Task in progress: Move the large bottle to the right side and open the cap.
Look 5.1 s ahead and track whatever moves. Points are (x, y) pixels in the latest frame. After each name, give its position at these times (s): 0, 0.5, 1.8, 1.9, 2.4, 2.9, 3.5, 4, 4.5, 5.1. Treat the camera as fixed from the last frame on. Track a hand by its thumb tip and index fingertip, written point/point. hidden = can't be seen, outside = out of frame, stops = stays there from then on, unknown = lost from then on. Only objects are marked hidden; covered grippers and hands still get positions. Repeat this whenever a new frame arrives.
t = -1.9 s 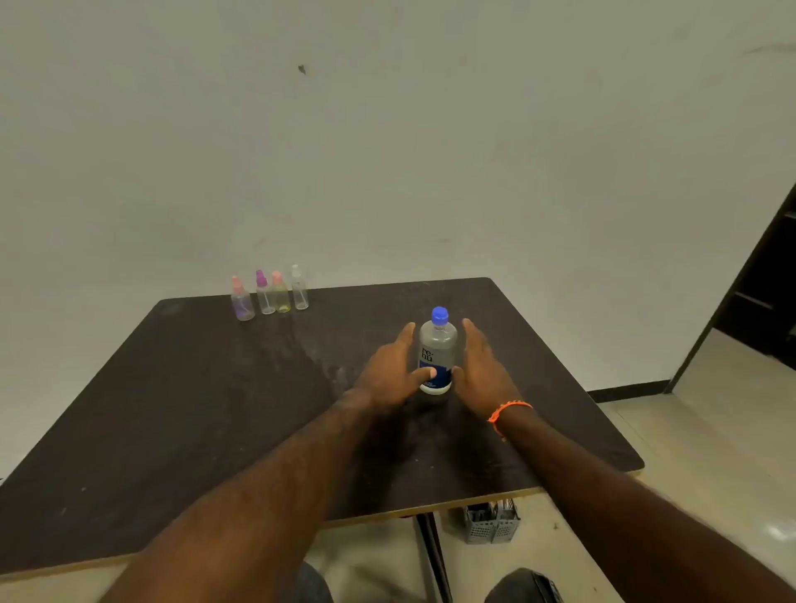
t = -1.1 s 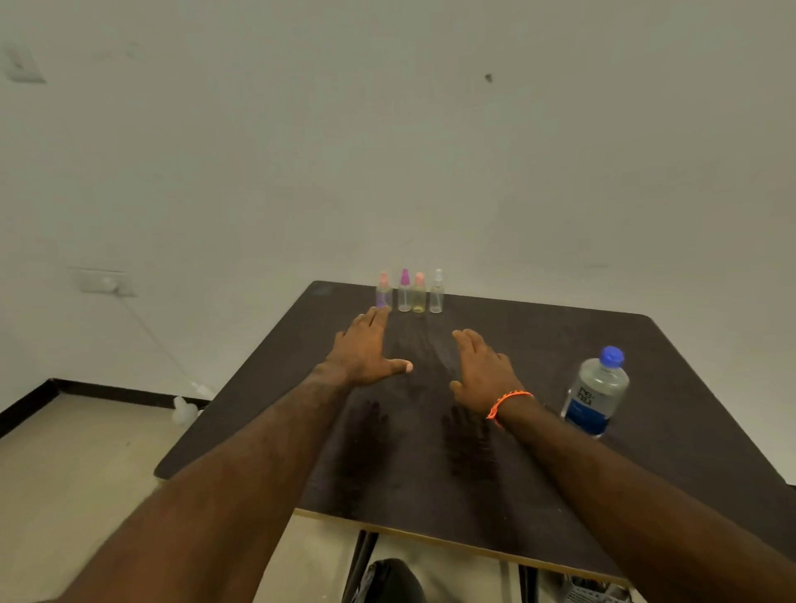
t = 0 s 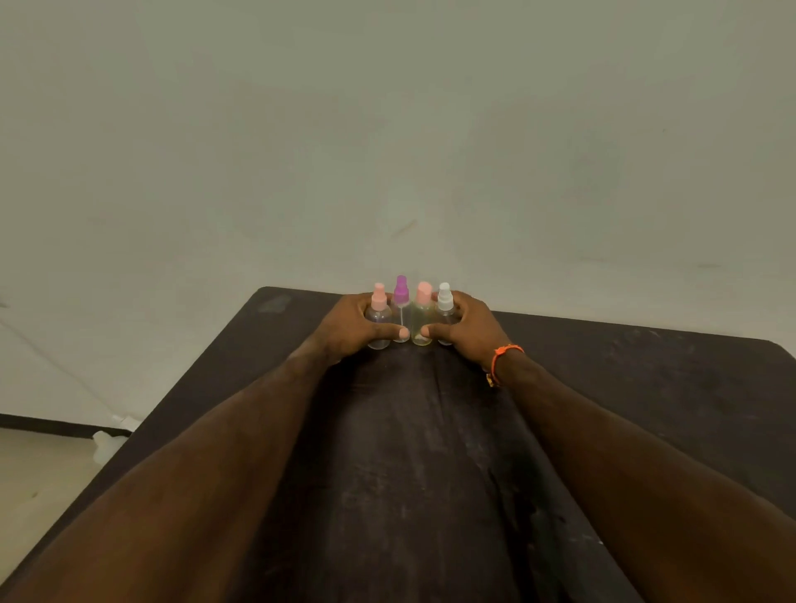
small clear bottle for white sprayer: (445, 323) (455, 383) (487, 552) stops
white spray top with tube: (445, 296) (458, 352) (501, 521) stops
small yellowish bottle: (423, 323) (428, 384) (435, 555) stops
pink round cap: (424, 293) (430, 350) (441, 524) stops
small bottle with purple spray top: (400, 313) (400, 377) (407, 602) stops
small bottle with pink spray top: (379, 318) (371, 380) (337, 572) stops
left hand: (406, 338)/(401, 315) (403, 402)/(396, 381) outside/(326, 447) outside/(313, 430) outside/(653, 521) outside outside outside outside outside
right hand: (422, 335)/(432, 304) (429, 399)/(435, 375) outside/(511, 456) outside/(537, 456) outside outside outside outside outside outside

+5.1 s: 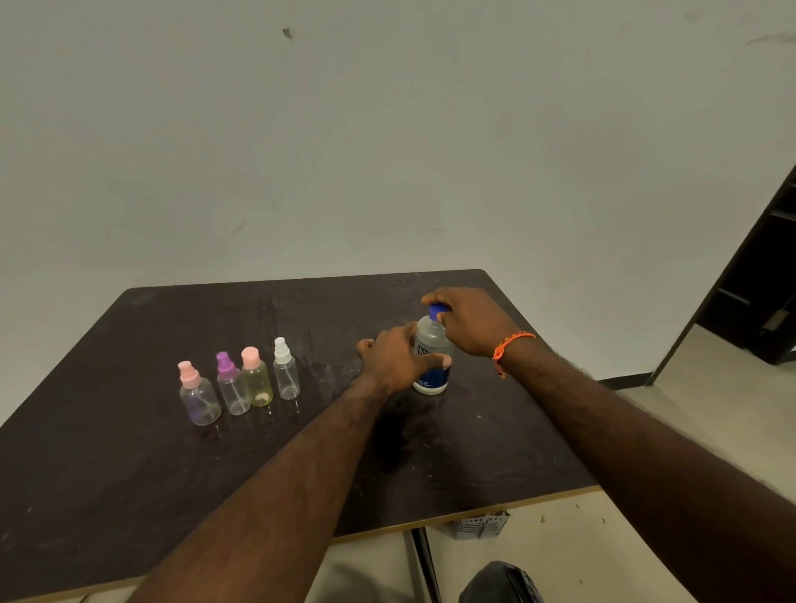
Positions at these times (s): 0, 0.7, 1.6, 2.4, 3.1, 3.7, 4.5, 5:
large clear bottle with blue label: (433, 354) (433, 354) (433, 354) (433, 354) (433, 354) (434, 353) (438, 350) (454, 322)
blue screw cap: (438, 311) (438, 309) (439, 306) (436, 310) (439, 305) (500, 332) hidden hidden
left hand: (451, 350)/(429, 331) (451, 350)/(428, 332) (449, 350)/(428, 334) (449, 351)/(429, 333) (449, 350)/(429, 329) (449, 353)/(431, 328) (460, 354)/(438, 327) (470, 330)/(455, 310)
right hand: (447, 315)/(427, 300) (449, 318)/(427, 295) (432, 310)/(438, 306) (453, 324)/(429, 297) (432, 313)/(430, 302) (499, 344)/(494, 332) (459, 380)/(462, 331) (451, 343)/(464, 310)

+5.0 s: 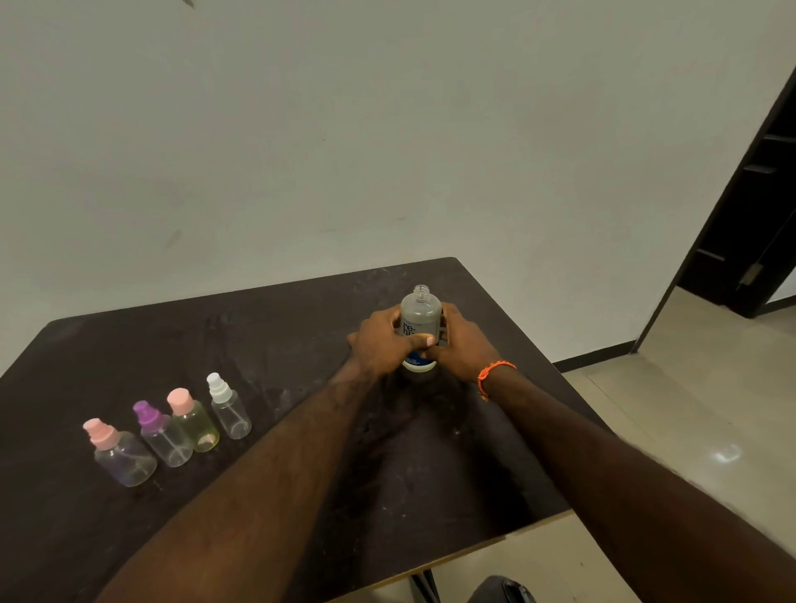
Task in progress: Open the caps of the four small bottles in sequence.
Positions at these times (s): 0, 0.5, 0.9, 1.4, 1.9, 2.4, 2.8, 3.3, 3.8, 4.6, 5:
large clear bottle with blue label: (420, 329) (410, 347) stops
small clear bottle for white sprayer: (231, 414) (231, 414) (231, 414) (239, 419) (321, 448) (330, 445) (335, 442) stops
white spray top with tube: (219, 387) (219, 387) (223, 388) (227, 390) (314, 421) (318, 419) (318, 419) (321, 414) (317, 419) (317, 429) (317, 429)
left hand: (439, 337)/(422, 312) (407, 346)/(370, 297) (247, 377)/(221, 317) (223, 384)/(235, 377) (291, 438)/(314, 394) (332, 458)/(327, 427) (336, 451)/(327, 426) (333, 449)/(325, 428) (335, 452)/(326, 439) stops
right hand: (421, 351)/(433, 311) (437, 353)/(458, 295) (332, 394)/(327, 344) (230, 414)/(237, 389) (316, 458)/(323, 399) (315, 457)/(326, 420) (309, 433)/(326, 421) (303, 428)/(322, 408) (312, 423)/(308, 395) (324, 413)/(309, 416) (310, 411)/(317, 408)

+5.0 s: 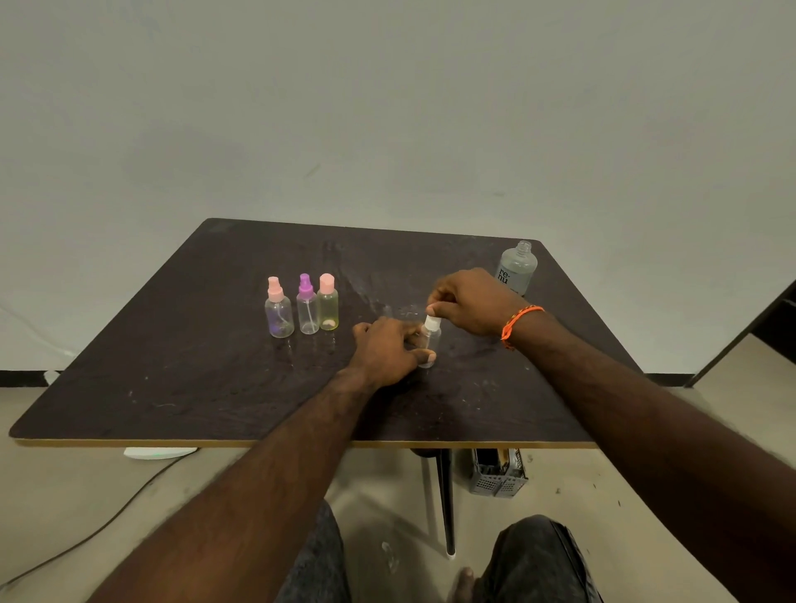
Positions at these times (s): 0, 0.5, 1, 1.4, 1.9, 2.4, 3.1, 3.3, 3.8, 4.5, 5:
small clear bottle for white sprayer: (428, 347) (427, 346) (428, 346) (432, 340) (433, 336) (434, 336) (434, 336) (434, 337) (434, 336) (428, 322) (412, 287)
white spray top with tube: (433, 321) (432, 320) (433, 319) (489, 284) (544, 350) (548, 351) (540, 350) (544, 351) (547, 351) (544, 345) (544, 345)
left hand: (432, 348)/(426, 337) (433, 349)/(426, 336) (433, 348)/(426, 326) (436, 343)/(428, 332) (437, 336)/(430, 314) (437, 337)/(430, 312) (437, 337)/(429, 313) (437, 339)/(428, 314) (437, 338)/(428, 312) (429, 325)/(427, 302) (411, 292)/(407, 290)
right hand: (431, 306)/(433, 308) (442, 305)/(430, 305) (434, 313)/(426, 301) (495, 278)/(492, 275) (539, 354)/(545, 351) (537, 354)/(552, 350) (534, 356)/(546, 358) (535, 354)/(548, 358) (532, 347)/(552, 356) (436, 328)/(436, 309) (417, 292)/(419, 281)

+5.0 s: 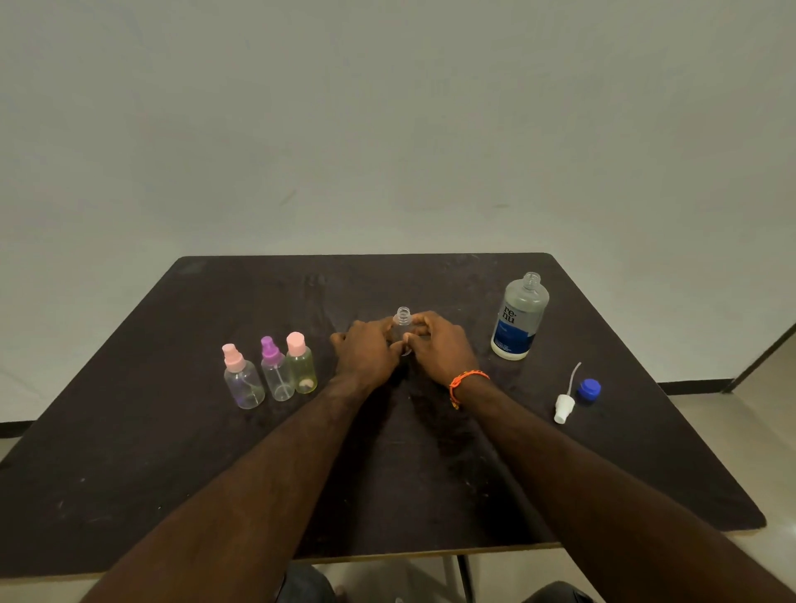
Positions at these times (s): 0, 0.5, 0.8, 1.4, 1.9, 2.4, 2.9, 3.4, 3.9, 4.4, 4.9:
small yellowish bottle: (302, 370) (302, 370) (301, 380) (371, 405) (403, 417) (401, 412) stops
pink round cap: (296, 342) (297, 343) (297, 343) (366, 368) (404, 380) (402, 380) (400, 378) (402, 375) (400, 379) (401, 382) (453, 355)
left hand: (402, 338)/(398, 334) (370, 322)/(356, 285) (309, 359)/(295, 336) (368, 373)/(367, 362) (402, 424)/(407, 383) (410, 410)/(402, 387) stops
right hand: (409, 338)/(411, 324) (411, 350)/(411, 337) (340, 384)/(343, 349) (365, 408)/(376, 373) (407, 423)/(406, 394) (391, 383)/(407, 382) (387, 386)/(392, 364) (386, 382)/(398, 359) (387, 386)/(388, 357) (400, 389)/(383, 360) (452, 356)/(452, 345)

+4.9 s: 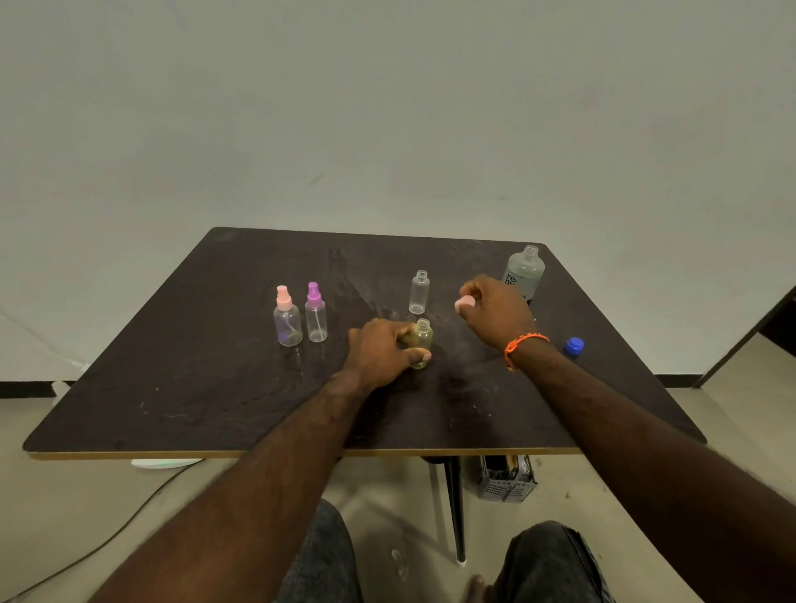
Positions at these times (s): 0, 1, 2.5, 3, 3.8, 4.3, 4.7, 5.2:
small yellowish bottle: (420, 346) (418, 343) (385, 294) stops
pink round cap: (465, 303) (510, 338) (510, 338) (510, 338) (510, 338) hidden hidden hidden
small bottle with purple spray top: (315, 315) (315, 315) (315, 315) (336, 317) (417, 356) stops
left hand: (427, 347)/(418, 335) (423, 346)/(412, 338) (342, 305)/(314, 285) (342, 307)/(331, 306) (420, 351)/(416, 339) stops
right hand: (464, 305)/(464, 298) (441, 344)/(435, 331) (396, 338)/(386, 322) (357, 342)/(358, 313) (431, 341)/(427, 331) (422, 333)/(410, 323) (411, 336)/(424, 337) (410, 328)/(424, 326)

